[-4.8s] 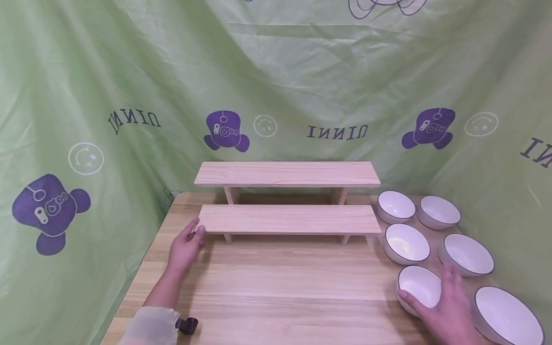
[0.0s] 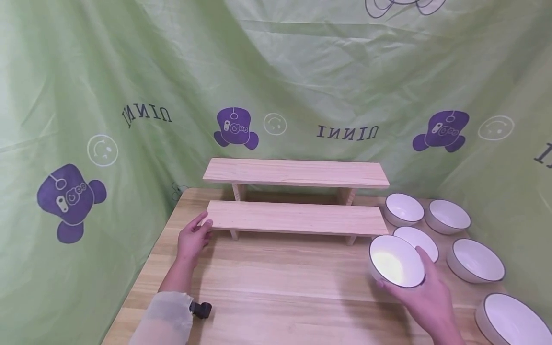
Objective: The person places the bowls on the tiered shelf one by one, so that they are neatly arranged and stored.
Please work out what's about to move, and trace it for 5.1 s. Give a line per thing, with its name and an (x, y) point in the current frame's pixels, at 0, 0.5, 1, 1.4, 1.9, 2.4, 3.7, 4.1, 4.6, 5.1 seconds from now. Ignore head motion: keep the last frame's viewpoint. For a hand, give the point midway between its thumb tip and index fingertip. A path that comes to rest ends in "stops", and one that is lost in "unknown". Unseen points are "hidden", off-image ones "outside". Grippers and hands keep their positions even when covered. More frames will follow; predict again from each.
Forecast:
small white bowl with dark rim: (397, 264) (385, 255) (373, 250) (365, 244) (354, 241) (346, 235) (323, 215) (316, 208) (309, 200) (299, 193)
right hand: (403, 267) (391, 258) (377, 252) (370, 246) (360, 243) (351, 237) (327, 216) (319, 208) (312, 201) (302, 193)

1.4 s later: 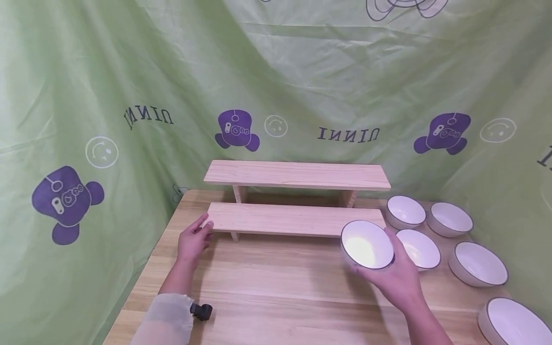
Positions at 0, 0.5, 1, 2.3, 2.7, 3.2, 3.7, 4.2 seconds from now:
small white bowl with dark rim: (367, 246) (355, 243) (347, 238) (324, 217) (317, 210) (310, 202) (300, 195) (290, 189)
right hand: (372, 248) (361, 246) (353, 239) (328, 218) (320, 210) (313, 203) (303, 195) (294, 188)

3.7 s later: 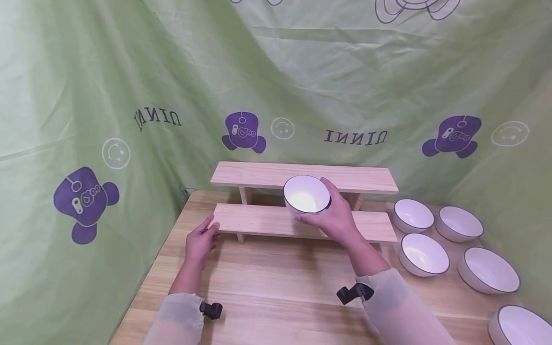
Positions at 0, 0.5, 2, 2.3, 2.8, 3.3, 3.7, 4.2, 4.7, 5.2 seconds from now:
small white bowl with dark rim: (306, 197) (297, 191) (270, 171) (268, 170) (266, 168) (263, 165) stops
right hand: (310, 197) (300, 190) (273, 170) (272, 169) (269, 169) (267, 166) (266, 166) (267, 165) (268, 166) (276, 166)

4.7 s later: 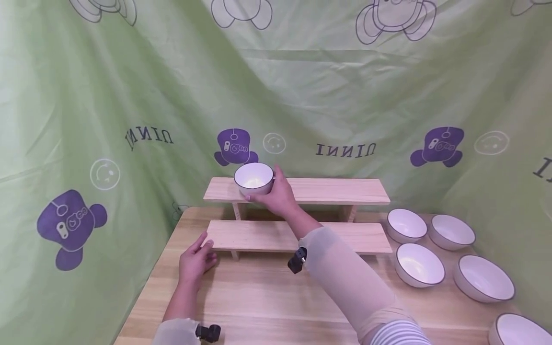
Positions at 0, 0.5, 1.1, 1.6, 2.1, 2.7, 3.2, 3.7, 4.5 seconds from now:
right hand: (261, 180) (269, 179) (285, 182) (299, 187) (312, 191) (329, 195) (339, 202) (346, 209) (359, 222)

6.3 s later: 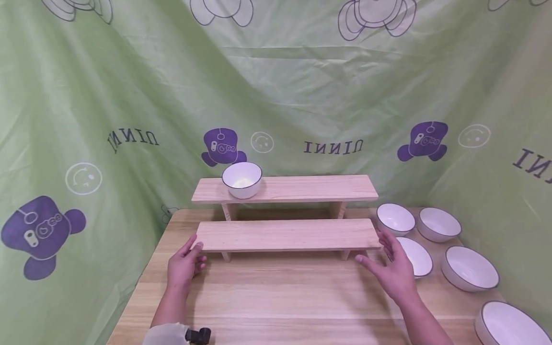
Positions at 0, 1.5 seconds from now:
right hand: (373, 244) (426, 276)

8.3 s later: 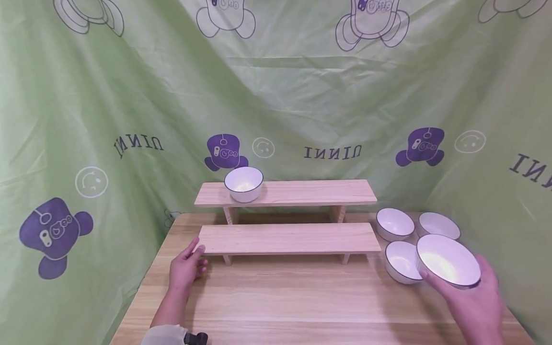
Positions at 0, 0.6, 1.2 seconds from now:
large white bowl with dark rim: (448, 263) (430, 250) (414, 241)
right hand: (456, 262) (439, 251) (423, 241)

